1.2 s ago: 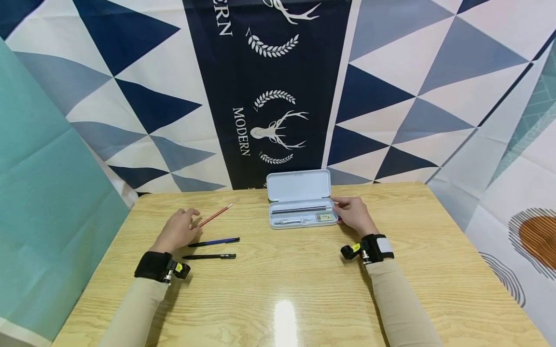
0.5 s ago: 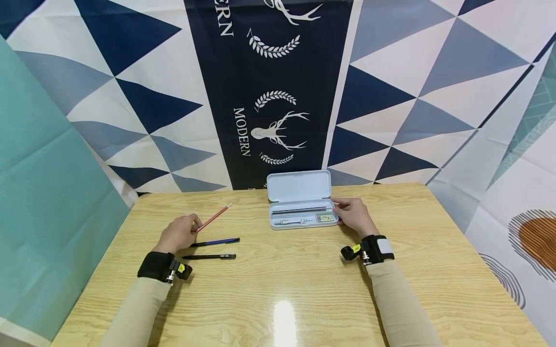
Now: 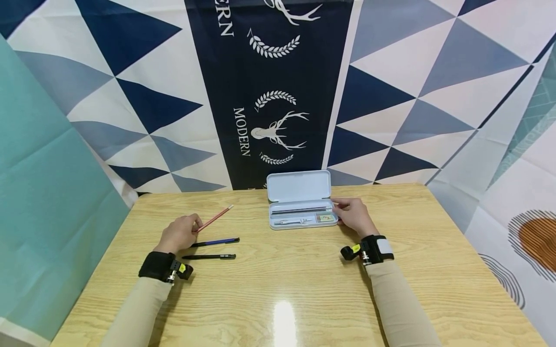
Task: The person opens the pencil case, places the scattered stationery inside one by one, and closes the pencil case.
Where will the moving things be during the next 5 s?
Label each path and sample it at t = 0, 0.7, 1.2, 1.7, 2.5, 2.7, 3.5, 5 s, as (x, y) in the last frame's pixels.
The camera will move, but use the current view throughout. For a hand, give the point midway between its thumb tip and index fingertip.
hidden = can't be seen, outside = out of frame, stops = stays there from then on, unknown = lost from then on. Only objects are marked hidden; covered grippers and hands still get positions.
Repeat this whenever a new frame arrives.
red pencil: (213, 218) (213, 219) (213, 210) (220, 207) (233, 203) (237, 203) (261, 201) (298, 197)
left hand: (208, 232) (207, 232) (208, 223) (210, 216) (222, 209) (227, 208) (253, 203) (291, 201)

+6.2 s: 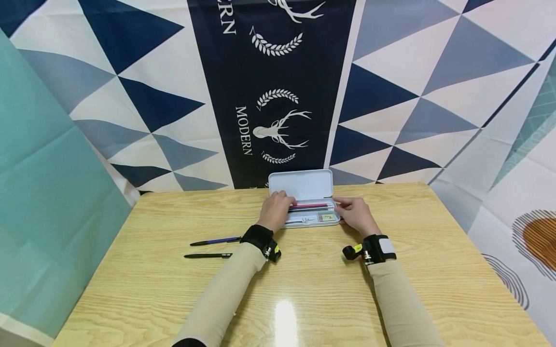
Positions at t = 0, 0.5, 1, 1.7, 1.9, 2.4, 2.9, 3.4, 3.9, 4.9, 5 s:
left hand: (300, 206) (301, 206) (300, 203) (295, 208) (291, 210) (281, 217) (272, 220) (258, 225) (242, 232) (217, 245) (218, 244)

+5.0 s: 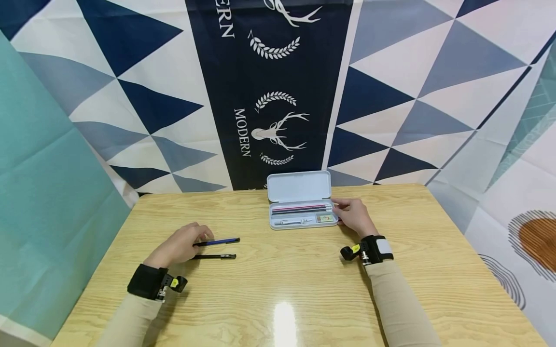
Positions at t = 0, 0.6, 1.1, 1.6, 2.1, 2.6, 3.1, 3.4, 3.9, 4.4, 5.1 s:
blue pen: (215, 242) (215, 242) (216, 242) (215, 239) (217, 228) (226, 224) (236, 218) (240, 211) (253, 206) (266, 204) (283, 202)
left hand: (216, 246) (214, 246) (214, 247) (213, 245) (213, 233) (223, 228) (231, 220) (235, 214) (246, 208) (261, 206) (279, 206)

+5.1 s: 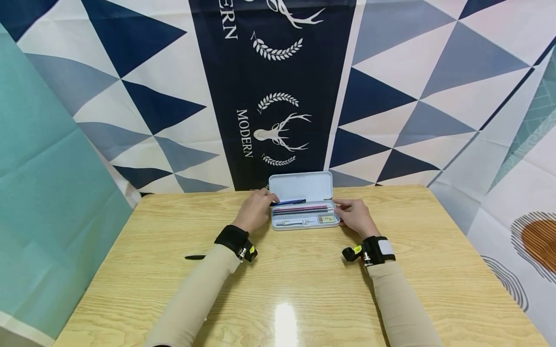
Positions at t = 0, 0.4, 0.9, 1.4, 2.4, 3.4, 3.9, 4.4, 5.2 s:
blue pen: (285, 202) (295, 202) (298, 202) stops
left hand: (281, 206) (292, 204) (295, 203) (295, 205) (295, 206) (297, 208) (293, 214) (287, 217) (266, 231)

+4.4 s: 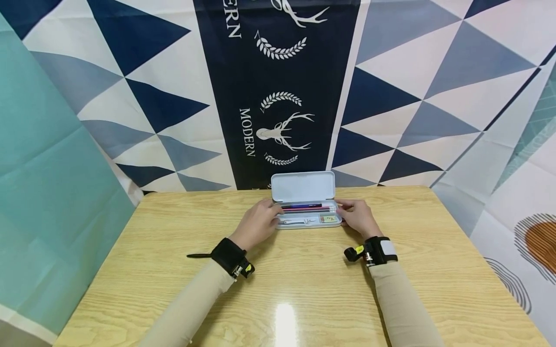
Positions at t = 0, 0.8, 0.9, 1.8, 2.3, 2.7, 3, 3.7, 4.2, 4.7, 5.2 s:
black pen: (201, 255) (201, 255) (201, 255) (201, 255) (216, 256) (217, 254) (216, 254) (218, 253) (217, 243) (226, 227) (233, 218)
left hand: (289, 217) (268, 230) (263, 232) (227, 239) (222, 254) (216, 258) (215, 257) (215, 256) (212, 246) (219, 231) (226, 221)

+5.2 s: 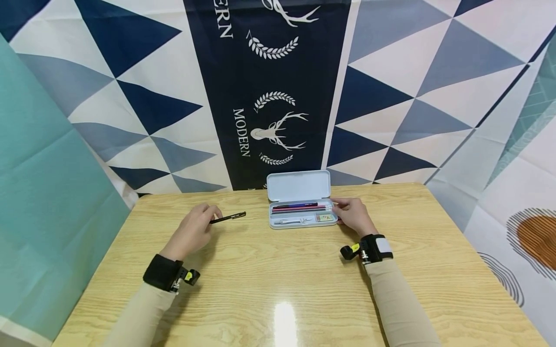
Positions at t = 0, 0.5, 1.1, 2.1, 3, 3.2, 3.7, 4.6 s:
black pen: (224, 219) (242, 214) (260, 207) (288, 197) (299, 203) (299, 207) stops
left hand: (222, 222) (241, 216) (260, 209) (287, 202) (299, 207) (299, 209) (299, 209) (280, 198)

